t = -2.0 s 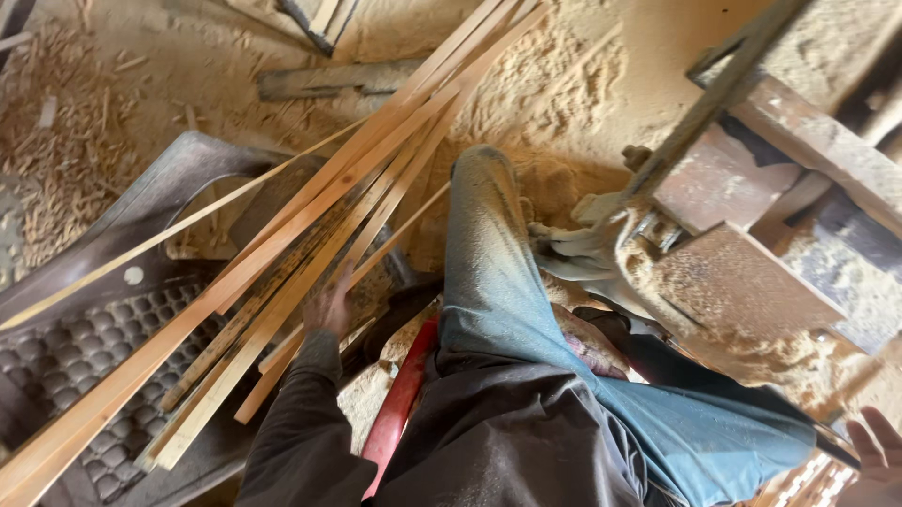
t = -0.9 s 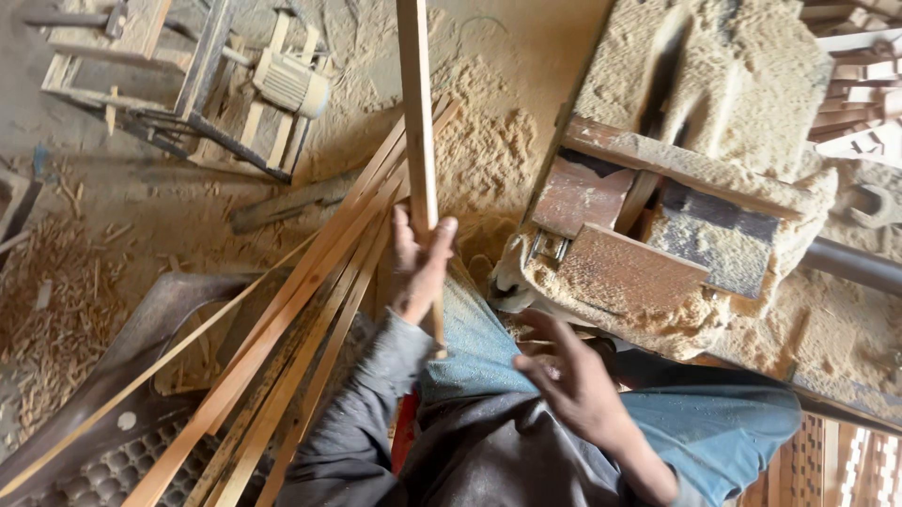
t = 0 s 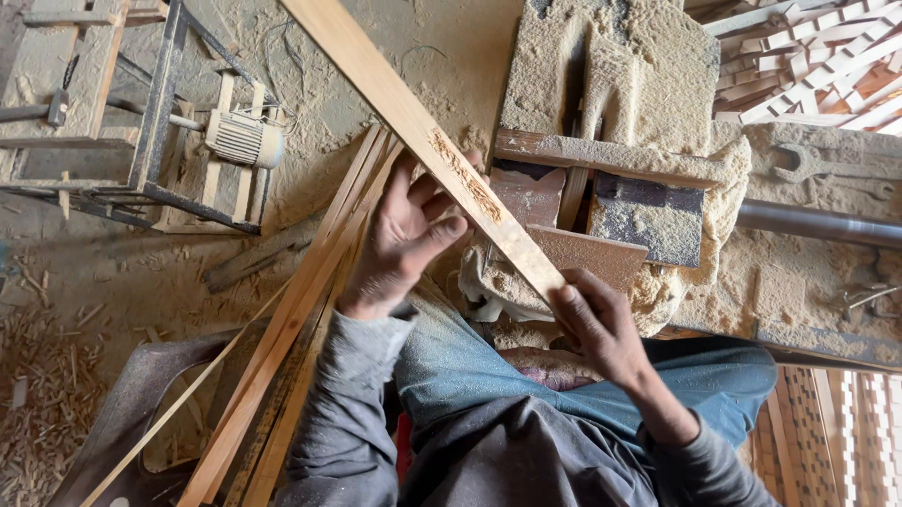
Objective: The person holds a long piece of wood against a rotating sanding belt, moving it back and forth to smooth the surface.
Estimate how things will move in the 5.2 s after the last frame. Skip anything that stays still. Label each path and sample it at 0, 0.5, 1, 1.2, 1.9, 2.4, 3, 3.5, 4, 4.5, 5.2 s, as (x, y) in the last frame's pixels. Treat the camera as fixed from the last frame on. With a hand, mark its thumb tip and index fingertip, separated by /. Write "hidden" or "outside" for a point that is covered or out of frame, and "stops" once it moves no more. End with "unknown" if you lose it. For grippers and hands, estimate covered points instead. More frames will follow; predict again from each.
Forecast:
long pale wooden strip with a rough knot: (416, 124) (334, 112) (344, 105) (356, 82) (385, 75) (401, 70) (387, 102) (384, 128) (386, 85) (410, 81) (416, 85)
sawdust-covered sliding machine table with wooden fence: (609, 148) (609, 148) (598, 114) (599, 81) (599, 75) (598, 76) (595, 105) (590, 131) (600, 89) stops
left hand: (469, 224)/(433, 128) (441, 167)/(411, 131) (420, 133)/(391, 106) (425, 101)/(397, 79) (450, 88)/(423, 74) (494, 83)/(473, 78) (534, 131)/(534, 76) (527, 156)/(529, 102) (457, 112)/(438, 55) (443, 100)/(439, 73) (547, 108)/(531, 57)
right hand: (566, 292)/(541, 291) (653, 190)/(661, 166) (672, 126)/(680, 115) (672, 91)/(682, 67) (614, 93)/(669, 67) (613, 94)/(666, 71) (609, 126)/(662, 102) (614, 148)/(663, 128) (613, 104)/(674, 76) (649, 107)/(692, 69) (647, 104)/(695, 80)

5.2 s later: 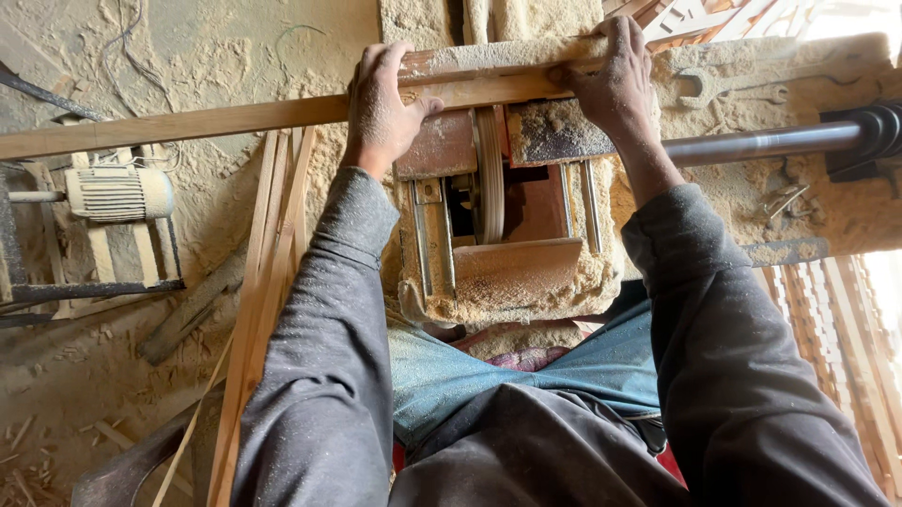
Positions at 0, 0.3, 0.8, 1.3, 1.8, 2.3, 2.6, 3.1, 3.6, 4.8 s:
long pale wooden strip with a rough knot: (289, 114) (290, 143) (296, 190) (280, 118) (306, 109) (326, 106) (335, 126) (334, 156) (336, 146) (344, 127)
sawdust-covered sliding machine table with wooden fence: (496, 56) (498, 83) (503, 129) (499, 56) (500, 53) (501, 51) (501, 72) (506, 99) (503, 92) (502, 72)
left hand: (446, 100)/(411, 47) (449, 128)/(414, 81) (450, 173)/(421, 135) (336, 125)/(311, 83) (373, 114)/(354, 85) (473, 87)/(431, 52) (473, 107)/(428, 74) (477, 139)/(435, 104) (463, 119)/(431, 69) (452, 121)/(428, 56)
right hand: (550, 75)/(591, 37) (553, 103)/(598, 68) (573, 150)/(607, 114) (551, 70)/(600, 37) (605, 69)/(628, 54) (593, 77)/(620, 66) (582, 89)/(626, 90) (590, 113)/(635, 119) (602, 103)/(624, 107) (577, 93)/(613, 82)

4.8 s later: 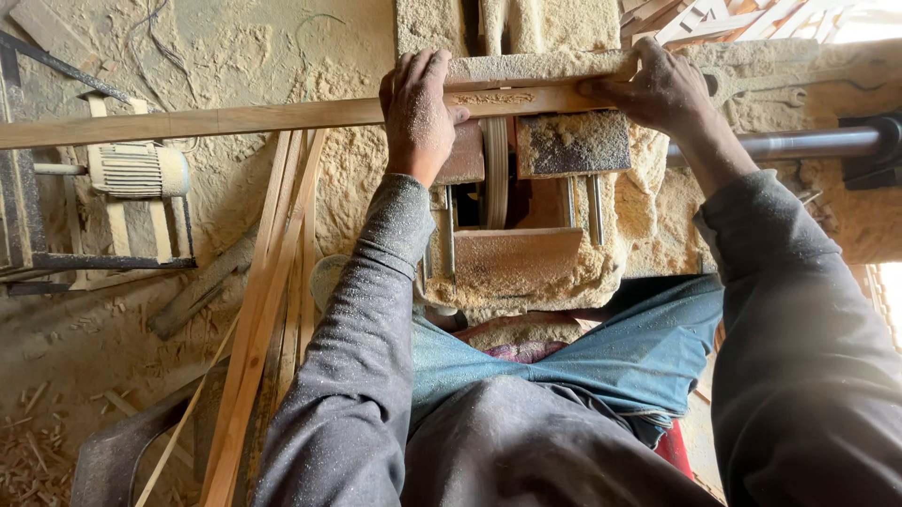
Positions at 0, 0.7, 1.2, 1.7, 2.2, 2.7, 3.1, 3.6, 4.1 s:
long pale wooden strip with a rough knot: (352, 113) (353, 165) (351, 104) (367, 92) (365, 115) (366, 136) (369, 183) (385, 94) (401, 86)
sawdust-covered sliding machine table with wooden fence: (512, 65) (512, 118) (509, 58) (508, 47) (509, 69) (511, 91) (514, 134) (510, 49) (511, 41)
left hand: (461, 112)/(439, 46) (464, 160)/(442, 105) (464, 104)/(442, 36) (460, 97)/(440, 30) (459, 116)/(440, 53) (461, 138)/(444, 79) (469, 187)/(452, 132) (473, 98)/(437, 24) (460, 93)/(438, 25)
right hand: (586, 89)/(623, 79) (591, 137)/(634, 129) (589, 74)/(622, 54) (632, 67)/(662, 37) (587, 87)/(620, 91) (584, 110)/(626, 105) (595, 156)/(625, 133) (608, 73)/(651, 16) (608, 77)/(621, 48)

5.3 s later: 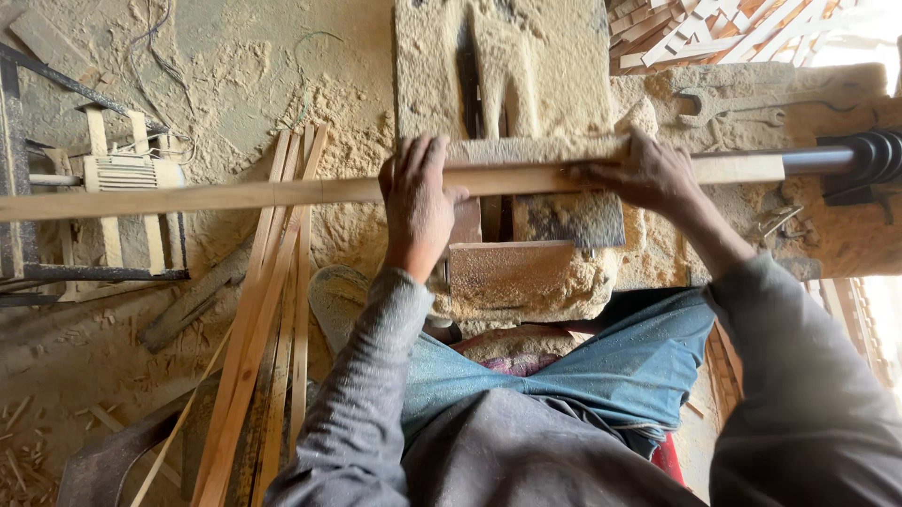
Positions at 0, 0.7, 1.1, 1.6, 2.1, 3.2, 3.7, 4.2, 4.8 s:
long pale wooden strip with a rough knot: (392, 187) (415, 105) (420, 103) (415, 132) (408, 150) (435, 109) (435, 118) (433, 140) (444, 195)
sawdust-covered sliding machine table with wooden fence: (507, 141) (506, 66) (507, 64) (506, 93) (505, 111) (504, 72) (504, 81) (505, 100) (506, 151)
left hand: (463, 188)/(446, 138) (465, 113)/(439, 44) (463, 110)/(437, 45) (462, 138)/(440, 80) (463, 154)/(442, 101) (461, 117)/(439, 54) (460, 125)/(440, 65) (459, 146)/(442, 92) (466, 202)/(446, 149)
right hand: (580, 169)/(613, 157) (609, 94)/(664, 41) (588, 91)/(614, 53) (572, 111)/(613, 106) (575, 129)/(616, 126) (625, 95)/(669, 37) (570, 102)/(593, 116) (572, 124)/(614, 120) (595, 177)/(614, 150)

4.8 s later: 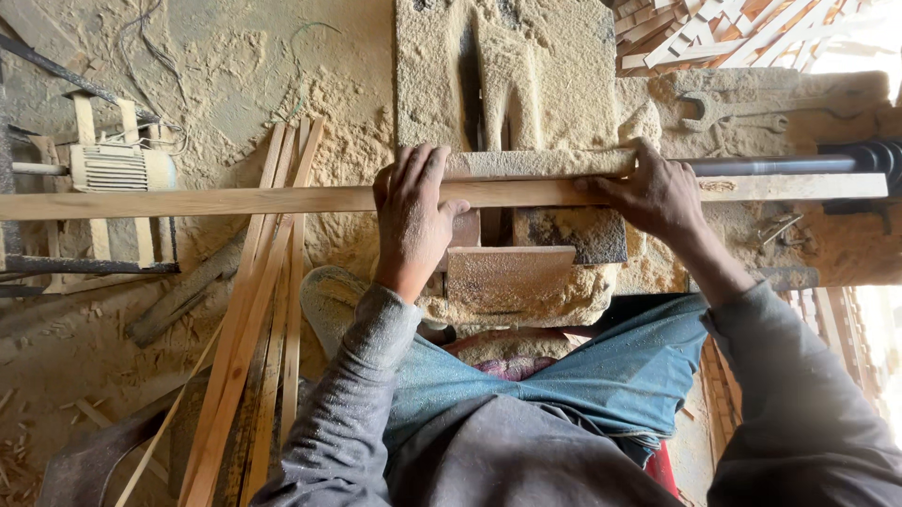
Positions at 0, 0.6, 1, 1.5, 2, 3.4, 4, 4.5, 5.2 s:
long pale wooden strip with a rough knot: (444, 196) (454, 105) (450, 103) (447, 129) (448, 152) (454, 113) (457, 140) (451, 193) (473, 97)
sawdust-covered sliding machine table with wooden fence: (509, 152) (509, 69) (509, 68) (509, 93) (509, 115) (508, 77) (509, 104) (511, 150) (509, 61)
left hand: (467, 204)/(448, 149) (460, 117)/(444, 47) (458, 113)/(442, 47) (457, 139)/(443, 76) (453, 160)/(443, 102) (460, 123)/(437, 56) (462, 152)/(444, 95) (469, 209)/(448, 149) (463, 108)/(441, 39)
right hand: (599, 182)/(619, 154) (617, 91)/(677, 40) (604, 95)/(628, 62) (577, 117)/(608, 141) (578, 142)/(617, 137) (574, 103)/(615, 125) (571, 133)/(575, 123) (591, 181)/(618, 152) (624, 86)/(676, 36)

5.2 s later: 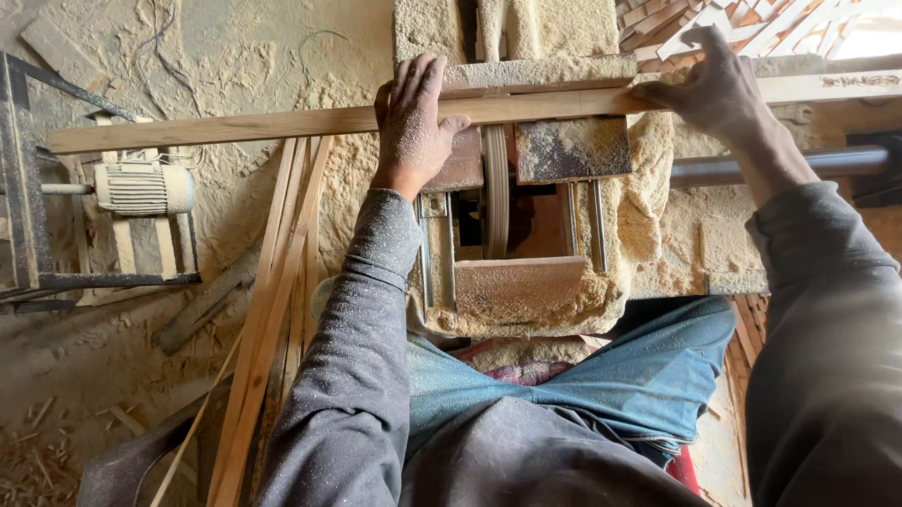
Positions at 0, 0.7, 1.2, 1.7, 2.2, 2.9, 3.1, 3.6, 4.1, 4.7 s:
long pale wooden strip with a rough knot: (476, 111) (476, 139) (477, 154) (470, 207) (487, 109) (495, 117) (499, 128) (499, 147) (493, 206) (520, 103)
sawdust-covered sliding machine table with wooden fence: (512, 73) (512, 101) (511, 116) (515, 164) (512, 72) (513, 82) (514, 93) (515, 114) (511, 166) (514, 69)
left hand: (467, 122)/(442, 55) (465, 145)/(441, 86) (468, 165)/(448, 111) (475, 218)/(451, 165) (472, 117)/(442, 57) (464, 128)/(443, 70) (464, 140)/(442, 79) (460, 156)/(436, 96) (466, 218)/(447, 166) (462, 118)/(435, 47)
right hand: (632, 93)/(686, 38) (587, 125)/(622, 119) (584, 137)/(623, 129) (604, 187)/(621, 158) (607, 97)/(665, 26) (575, 101)/(629, 125) (576, 113)/(613, 131) (575, 134)/(626, 153) (588, 189)/(615, 156) (628, 88)/(697, 14)

